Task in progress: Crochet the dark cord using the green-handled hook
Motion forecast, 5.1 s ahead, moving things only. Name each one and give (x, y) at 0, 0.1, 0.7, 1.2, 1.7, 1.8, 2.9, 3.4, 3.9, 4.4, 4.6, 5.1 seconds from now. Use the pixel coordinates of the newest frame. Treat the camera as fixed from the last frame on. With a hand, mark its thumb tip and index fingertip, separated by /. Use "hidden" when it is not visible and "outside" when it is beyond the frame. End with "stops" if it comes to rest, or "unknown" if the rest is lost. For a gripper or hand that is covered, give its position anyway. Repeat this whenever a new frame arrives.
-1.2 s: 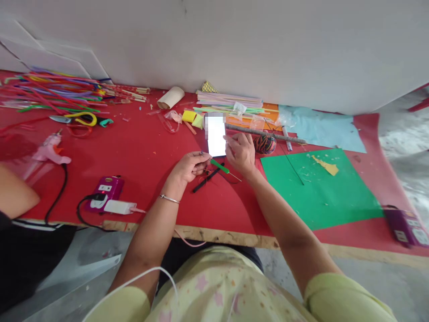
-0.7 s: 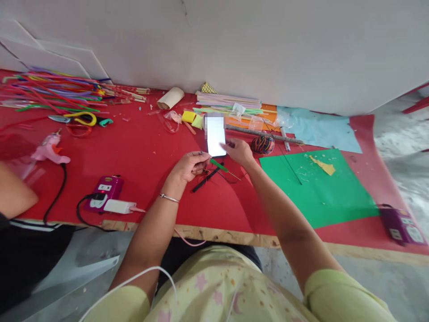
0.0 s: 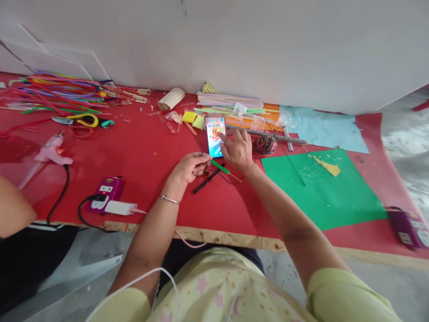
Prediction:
right hand: (221, 144)/(218, 133) (219, 142)/(216, 131) (224, 147)/(221, 137) (231, 158)/(226, 151) (227, 153)/(223, 143) (222, 143)/(217, 133) (213, 130)/(208, 121) (217, 130)/(212, 120) (216, 130)/(210, 123) (224, 122)/(220, 109) (222, 134)/(215, 125) (214, 130)/(207, 121)

